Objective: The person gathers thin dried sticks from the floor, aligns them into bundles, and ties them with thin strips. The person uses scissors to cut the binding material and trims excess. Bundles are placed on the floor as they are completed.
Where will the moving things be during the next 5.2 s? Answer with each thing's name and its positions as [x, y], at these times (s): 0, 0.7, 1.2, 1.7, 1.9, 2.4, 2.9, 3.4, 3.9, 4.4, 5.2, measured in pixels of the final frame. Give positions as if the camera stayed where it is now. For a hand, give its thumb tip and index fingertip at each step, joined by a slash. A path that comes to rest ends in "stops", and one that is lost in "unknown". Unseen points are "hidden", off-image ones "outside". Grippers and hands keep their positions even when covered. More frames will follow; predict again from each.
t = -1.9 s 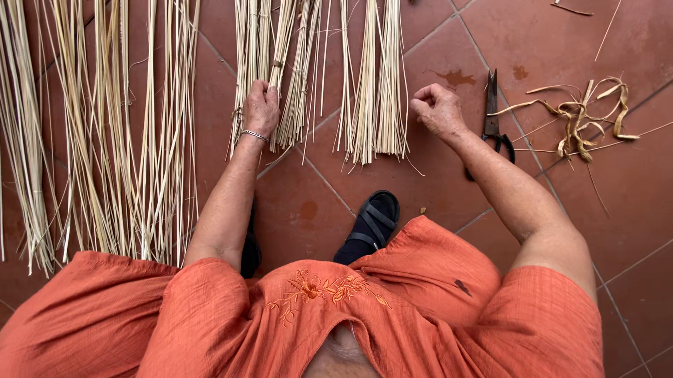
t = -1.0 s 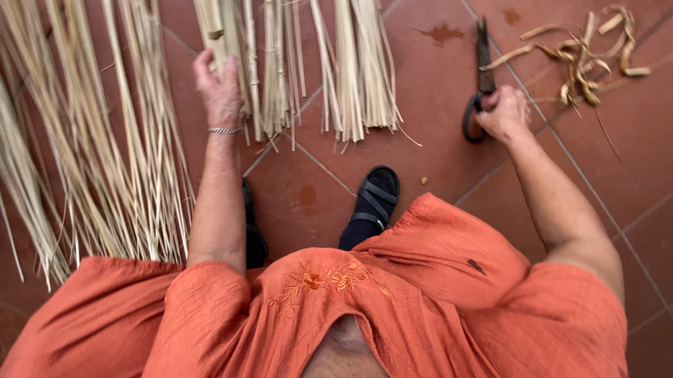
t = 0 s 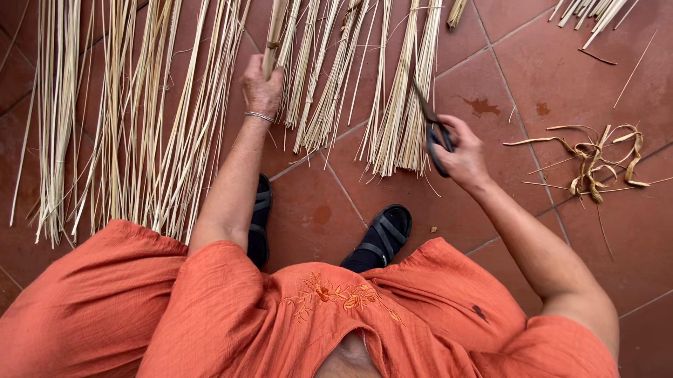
black-handled scissors: [429, 116] [411, 117] [353, 93] [374, 106] [378, 107] [343, 94] [351, 94] [357, 102] [382, 96] [395, 106] [411, 105]
slim knotted bundle of sticks: hidden [288, 52] [280, 53] [282, 56] [287, 61] [255, 25] [262, 31] [306, 39] [321, 48] [317, 43] [364, 57]
stick bundle with knotted end: [274, 37] [257, 71] stops
stick bundle with brown tie: [336, 73] [336, 73] [336, 73] [340, 85] [348, 75] [348, 75] [348, 75] [348, 75] [348, 75] [330, 64] [324, 63]
left hand: [274, 68]/[270, 64] [294, 78]/[287, 83] [299, 85]/[292, 79] [296, 99]/[290, 94] [293, 97]/[291, 97] [273, 62]/[253, 47] [272, 60]/[259, 53] [302, 72]/[300, 65] [326, 81]/[317, 81] [319, 87]/[319, 89] [340, 103]/[334, 85]
right hand: [427, 142]/[440, 118] [409, 141]/[417, 120] [361, 111]/[361, 93] [375, 123]/[380, 108] [379, 125]/[385, 110] [357, 116]/[355, 98] [361, 122]/[365, 100] [366, 126]/[370, 107] [380, 122]/[389, 104] [388, 124]/[397, 110] [404, 126]/[414, 109]

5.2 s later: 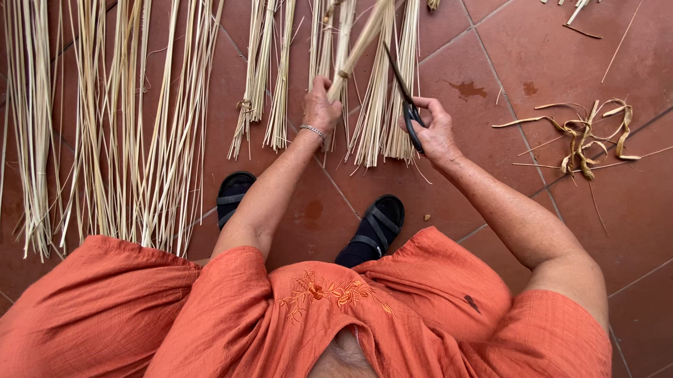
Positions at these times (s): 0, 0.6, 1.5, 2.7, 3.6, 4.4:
black-handled scissors: [407, 101] [392, 110] [421, 102] [429, 100] [456, 92] [465, 78]
slim knotted bundle of sticks: [355, 53] [351, 57] [317, 49] [303, 49] [301, 58] [319, 61]
tied bundle of pale sticks: [373, 94] [373, 94] [348, 79] [335, 80] [335, 83] [364, 80]
left hand: [334, 101]/[326, 83] [357, 104]/[341, 96] [337, 97]/[334, 98] [324, 91]/[325, 88] [323, 107]/[321, 96] [333, 133]/[333, 121]
right hand: [400, 121]/[410, 103] [384, 131]/[391, 113] [407, 122]/[419, 106] [412, 119]/[425, 104] [440, 125]/[461, 97] [385, 32]/[393, 26]

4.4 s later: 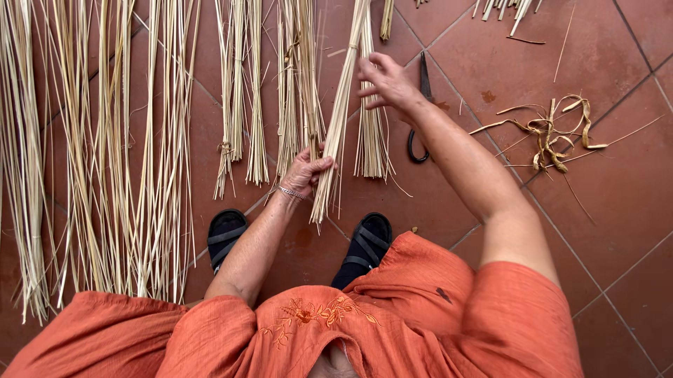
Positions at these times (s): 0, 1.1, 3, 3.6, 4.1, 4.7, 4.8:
slim knotted bundle of sticks: [309, 94] [317, 97] [298, 104] [287, 93] [254, 95] [310, 91] [302, 89]
tied bundle of pale sticks: [341, 105] [357, 102] [369, 106] [374, 85] [412, 88] [330, 102] [324, 104]
left hand: [327, 157]/[327, 147] [334, 145]/[346, 140] [335, 145]/[334, 139] [334, 156]/[336, 151] [298, 143]/[297, 135] [340, 142]/[336, 138] [332, 141]/[330, 139]
right hand: [364, 64]/[373, 58] [367, 27]/[360, 13] [430, 32]/[443, 10] [373, 77]/[376, 63] [414, 60]/[416, 49] [333, 88]/[335, 67] [352, 82]/[350, 73]

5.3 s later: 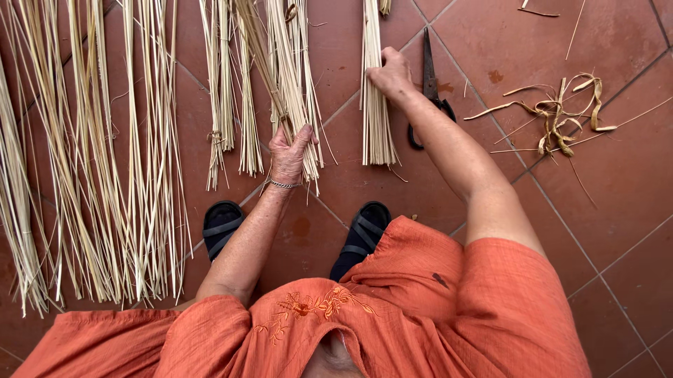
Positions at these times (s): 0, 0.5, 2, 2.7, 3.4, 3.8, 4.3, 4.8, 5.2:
thick bundle of pale sticks: [374, 84] [401, 68] [370, 102] [390, 106] [171, 70] [77, 38] [29, 98] [46, 105] [18, 141]
slim knotted bundle of sticks: [266, 73] [285, 62] [295, 31] [324, 69] stops
tied bundle of pale sticks: [291, 89] [302, 80] [305, 101] stops
left hand: [308, 127]/[305, 127] [304, 126]/[300, 125] [326, 31]/[331, 28] [321, 71]/[323, 61] outside outside [232, 23]/[239, 25] [240, 48]/[215, 30] [247, 56]/[216, 32]
right hand: [373, 71]/[376, 63] [387, 43]/[388, 57] [360, 67]/[355, 45] [392, 19]/[368, 17] outside outside [289, 3]/[288, 1] [266, 16]/outside [282, 13]/[274, 8]

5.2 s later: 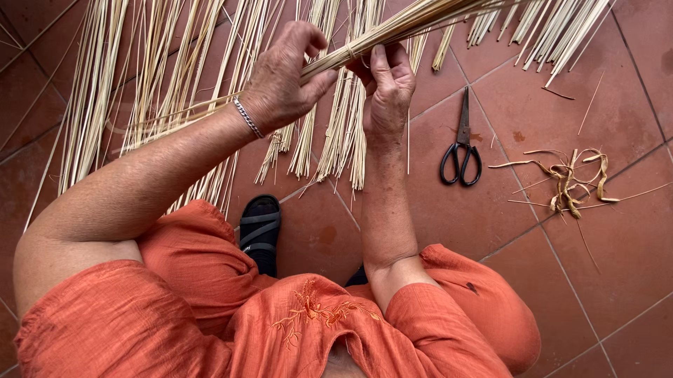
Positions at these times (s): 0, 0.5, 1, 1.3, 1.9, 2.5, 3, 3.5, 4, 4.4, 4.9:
black-handled scissors: [463, 136] [463, 136] [457, 143] [462, 132] [335, 88] [327, 88] [327, 89] [331, 93] [339, 87] [348, 96] [347, 95]
thick bundle of pale sticks: [349, 51] [335, 41] [291, 87] [284, 96] [284, 71] [285, 67] [288, 69] [292, 55] [298, 47] [304, 44] [318, 24]
left hand: [335, 72]/[322, 45] [326, 60]/[329, 70] [311, 33]/[314, 41] [293, 18]/[296, 37] [287, 10]/[306, 17] [293, 15]/[309, 22] [298, 12]/[309, 38] [304, 13]/[324, 26] [304, 4]/[328, 16] [315, 13]/[328, 34] [318, 25]/[334, 27]
right hand: [379, 49]/[372, 43] [420, 70]/[422, 65] [446, 173]/[461, 159] [452, 144]/[477, 145] [377, 108]/[320, 106] [373, 110]/[312, 106] [361, 105]/[305, 105] [321, 117]/[315, 106] [334, 120]/[336, 87] [371, 119]/[329, 99] [359, 120]/[326, 112]

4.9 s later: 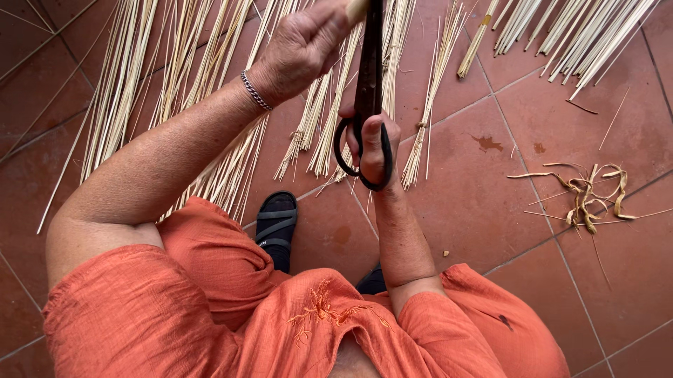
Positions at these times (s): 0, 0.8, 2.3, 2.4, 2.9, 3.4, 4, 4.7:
black-handled scissors: [368, 97] [483, 151] [469, 172] stops
thick bundle of pale sticks: [342, 23] [289, 58] [327, 96] [357, 116] [398, 128] [390, 131] [397, 138] [380, 132]
short curved binding strip: hidden [500, 109] [469, 132] stops
single thin stick: hidden hidden hidden hidden [510, 160] [510, 160] [510, 160] [469, 127]
left hand: [341, 25]/[357, 27] [309, 21]/[306, 40] [349, 30]/outside [384, 36]/[382, 20] [398, 121]/[382, 119] [377, 115]/[378, 116] [406, 128]/[394, 128] [385, 129]/[383, 122]
right hand: [379, 122]/[344, 112] [461, 159]/[487, 159] [373, 104]/[360, 104] [413, 118]/[383, 105] [404, 136]/[401, 131] [412, 137]/[409, 136] [407, 141]/[409, 136] [422, 141]/[429, 143]

